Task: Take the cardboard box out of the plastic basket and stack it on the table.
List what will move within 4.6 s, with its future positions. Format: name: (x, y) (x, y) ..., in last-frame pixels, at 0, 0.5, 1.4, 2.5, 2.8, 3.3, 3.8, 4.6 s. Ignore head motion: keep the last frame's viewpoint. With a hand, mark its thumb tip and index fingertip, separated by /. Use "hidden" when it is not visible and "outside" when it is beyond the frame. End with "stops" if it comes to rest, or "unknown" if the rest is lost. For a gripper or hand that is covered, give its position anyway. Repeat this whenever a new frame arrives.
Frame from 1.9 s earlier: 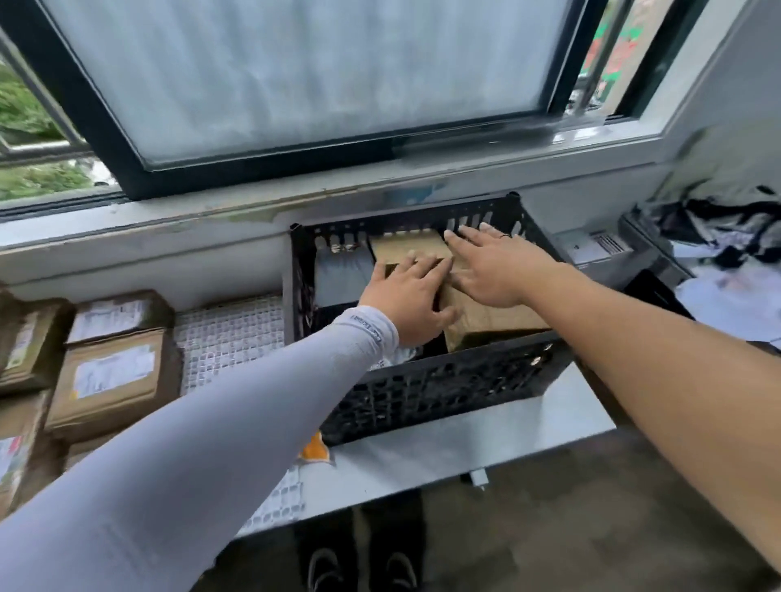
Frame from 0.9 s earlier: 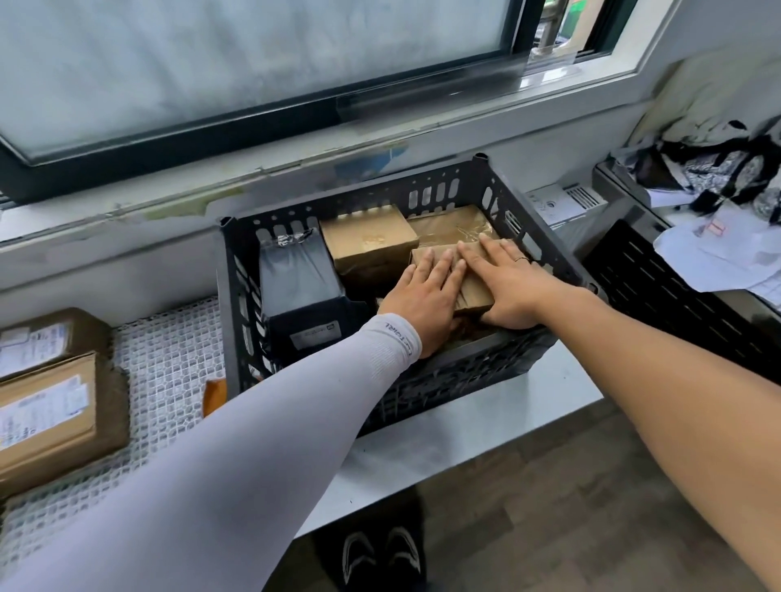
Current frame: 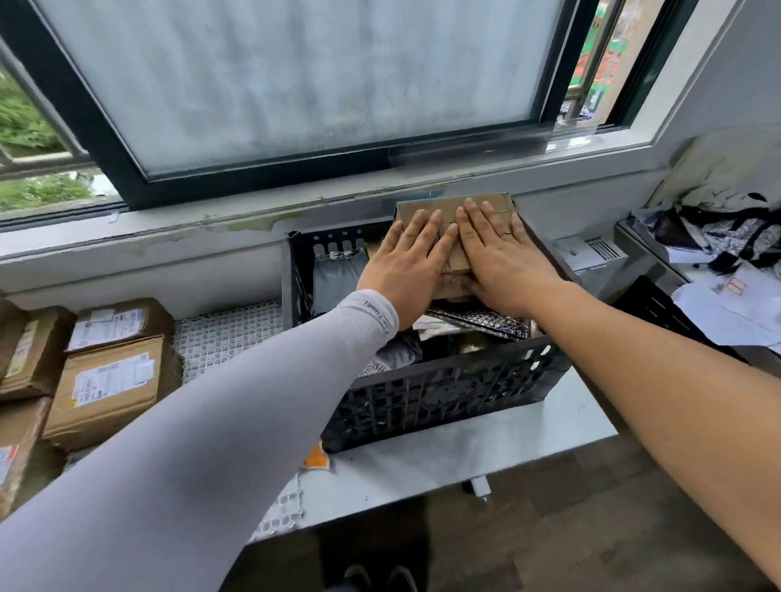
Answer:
small brown cardboard box with shipping label: (454, 234) (277, 243) (38, 355) (87, 370) (76, 358) (57, 352) (66, 361) (62, 343)
left hand: (447, 269)/(448, 221) (276, 278)/(270, 225) (29, 391)/(34, 348) (73, 405)/(70, 367) (69, 399)/(61, 360) (54, 420)/(43, 348) (71, 372)/(49, 320) (65, 382)/(57, 334)
right hand: (455, 273)/(463, 207) (303, 273)/(287, 208) (69, 379)/(61, 333) (119, 390)/(109, 350) (102, 378)/(105, 342) (79, 366)/(89, 337) (93, 362)/(98, 324) (96, 361)/(94, 335)

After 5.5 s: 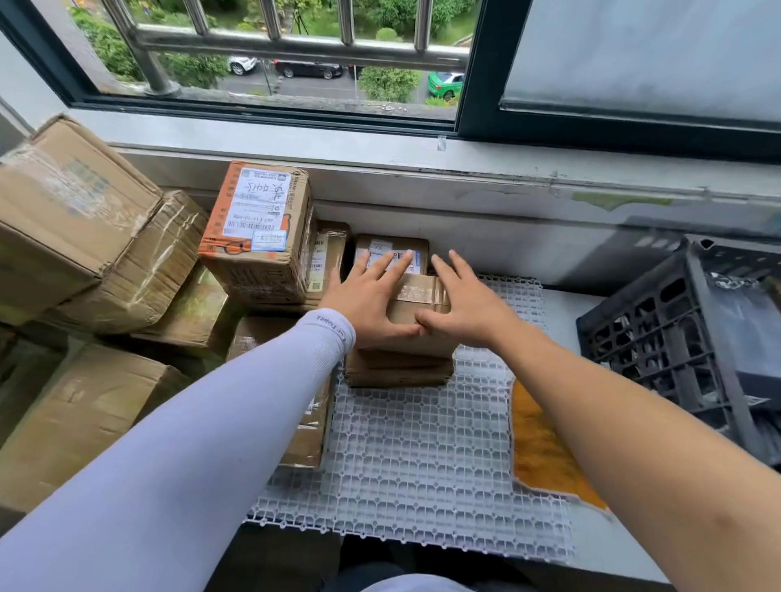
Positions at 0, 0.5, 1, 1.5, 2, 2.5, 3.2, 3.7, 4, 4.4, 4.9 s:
small brown cardboard box with shipping label: (412, 308) (407, 275) (396, 283) (393, 264) (387, 259) (383, 255) (379, 249) stops
left hand: (424, 327)/(408, 250) (400, 322)/(407, 267) (384, 340)/(399, 293) (384, 347)/(398, 301) (377, 315)/(376, 271) (383, 296)/(379, 247) (385, 284)/(384, 234) (481, 282)/(461, 233) (701, 302)/(665, 243) outside outside
right hand: (417, 314)/(434, 256) (443, 314)/(445, 302) (429, 333)/(424, 306) (431, 287)/(431, 261) (399, 272)/(408, 241) (378, 303)/(398, 243) (401, 299)/(413, 240) (498, 272)/(509, 221) (700, 271)/(711, 210) outside outside

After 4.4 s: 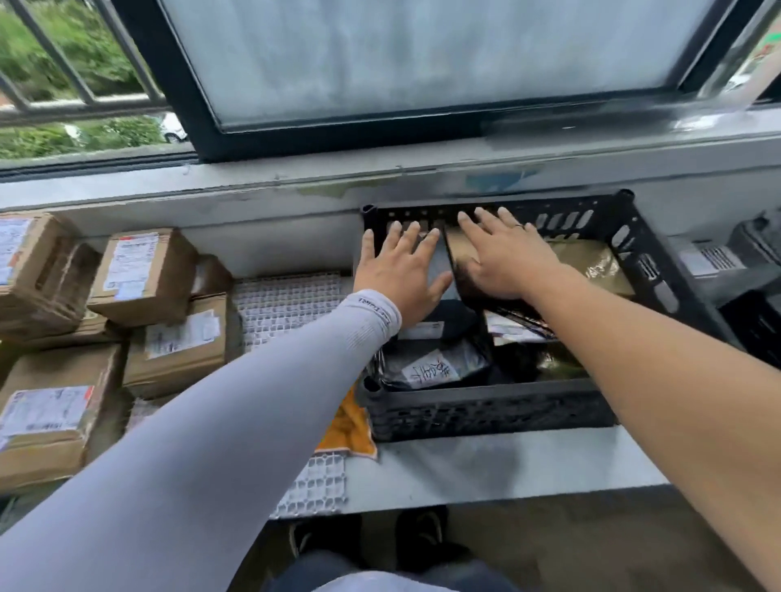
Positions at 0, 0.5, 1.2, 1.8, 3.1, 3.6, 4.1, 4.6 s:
small taped brown cardboard box: (466, 253) (484, 245) (500, 213) (379, 182) (129, 349) (126, 349) (123, 336) (115, 350)
left hand: (450, 270)/(433, 225) (476, 272)/(465, 232) (478, 248)/(472, 197) (361, 227)/(347, 170) (126, 393)/(113, 351) (131, 378)/(110, 321) (112, 361)/(109, 318) (114, 367)/(108, 318)
right hand: (458, 256)/(463, 211) (486, 285)/(491, 233) (504, 259)/(507, 201) (390, 236)/(387, 170) (136, 378)/(142, 339) (124, 347)/(145, 305) (160, 356)/(133, 307) (133, 342)/(141, 316)

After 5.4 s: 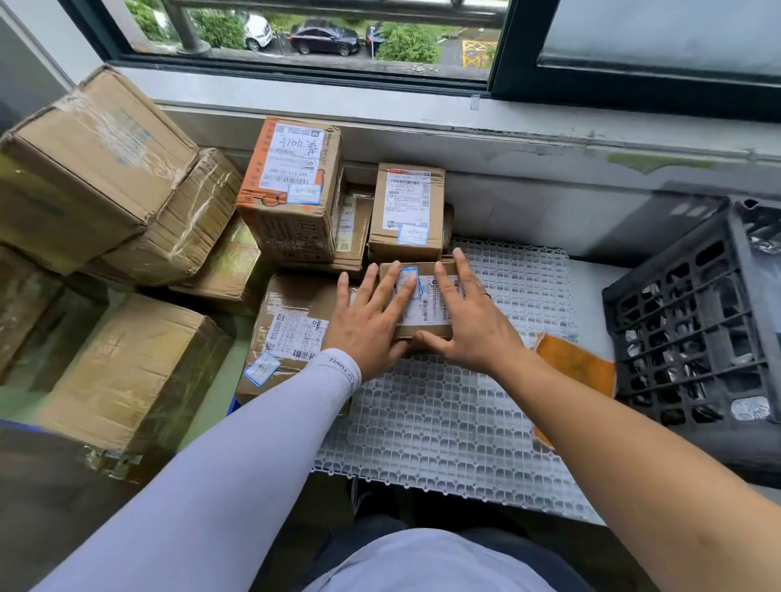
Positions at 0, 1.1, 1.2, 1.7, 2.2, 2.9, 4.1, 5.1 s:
small taped brown cardboard box: (421, 297) (425, 298) (424, 298) (420, 291) (413, 300) (294, 310) (292, 285) (285, 296)
left hand: (415, 335)/(410, 272) (408, 357)/(419, 295) (408, 352)/(419, 291) (387, 326)/(410, 279) (385, 353)/(405, 280) (298, 369)/(283, 306) (275, 326)/(270, 283) (640, 293)/(607, 230)
right hand: (414, 334)/(439, 261) (433, 338)/(433, 289) (434, 336)/(432, 289) (428, 324)/(425, 285) (429, 332)/(415, 293) (309, 356)/(298, 305) (299, 325)/(284, 279) (627, 281)/(628, 218)

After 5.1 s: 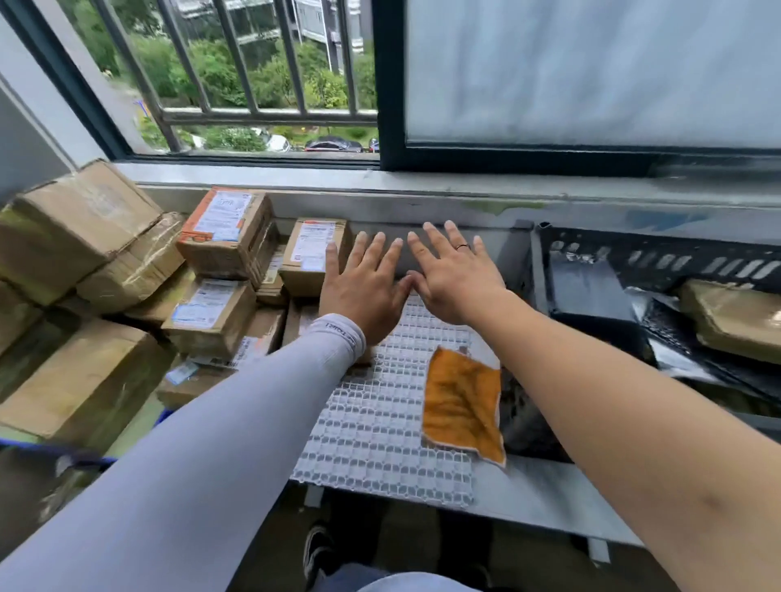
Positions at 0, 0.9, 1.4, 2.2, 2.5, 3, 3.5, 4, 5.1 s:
gray plastic-wrapped parcel: (592, 299) (592, 299) (584, 288) (648, 249) (653, 220) (559, 173) (354, 264) (321, 312) (349, 403)
left hand: (411, 272)/(395, 235) (589, 336)/(573, 268) (571, 313)/(568, 270) (621, 286)/(611, 234) (630, 264)/(610, 207) (528, 231)/(517, 165) (344, 310)/(326, 260) (313, 363)/(295, 319) (340, 450)/(324, 411)
right hand: (411, 268)/(414, 229) (596, 334)/(606, 278) (575, 335)/(584, 278) (626, 306)/(648, 246) (625, 283)/(649, 221) (535, 253)/(562, 191) (352, 325)/(359, 275) (323, 375)/(328, 329) (352, 462)/(350, 409)

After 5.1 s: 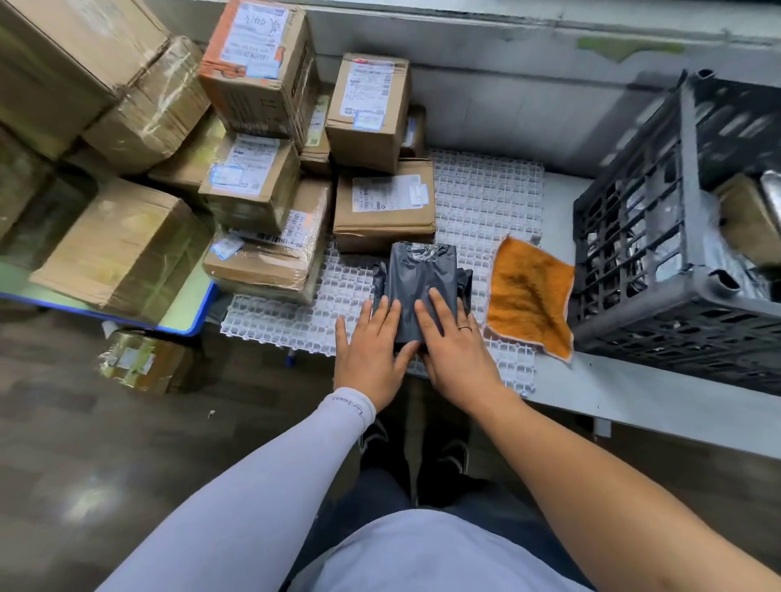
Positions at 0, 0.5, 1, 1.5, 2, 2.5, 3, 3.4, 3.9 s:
gray plastic-wrapped parcel: (422, 290) (421, 289) (422, 297) (423, 302) (434, 282) (428, 275) (421, 283) (424, 311) (423, 288)
left hand: (415, 337)/(394, 297) (412, 303)/(390, 262) (370, 238)/(392, 265) (368, 227)/(403, 265) (393, 236)/(404, 265) (371, 236)/(383, 242) (367, 235)/(388, 262) (385, 233)/(375, 277) (392, 267)/(386, 264)
right hand: (423, 349)/(422, 297) (424, 320)/(426, 289) (445, 240)/(444, 256) (497, 229)/(453, 274) (463, 254)/(465, 266) (454, 288)/(463, 276) (468, 258)/(456, 270) (453, 278)/(450, 290) (449, 303)/(465, 275)

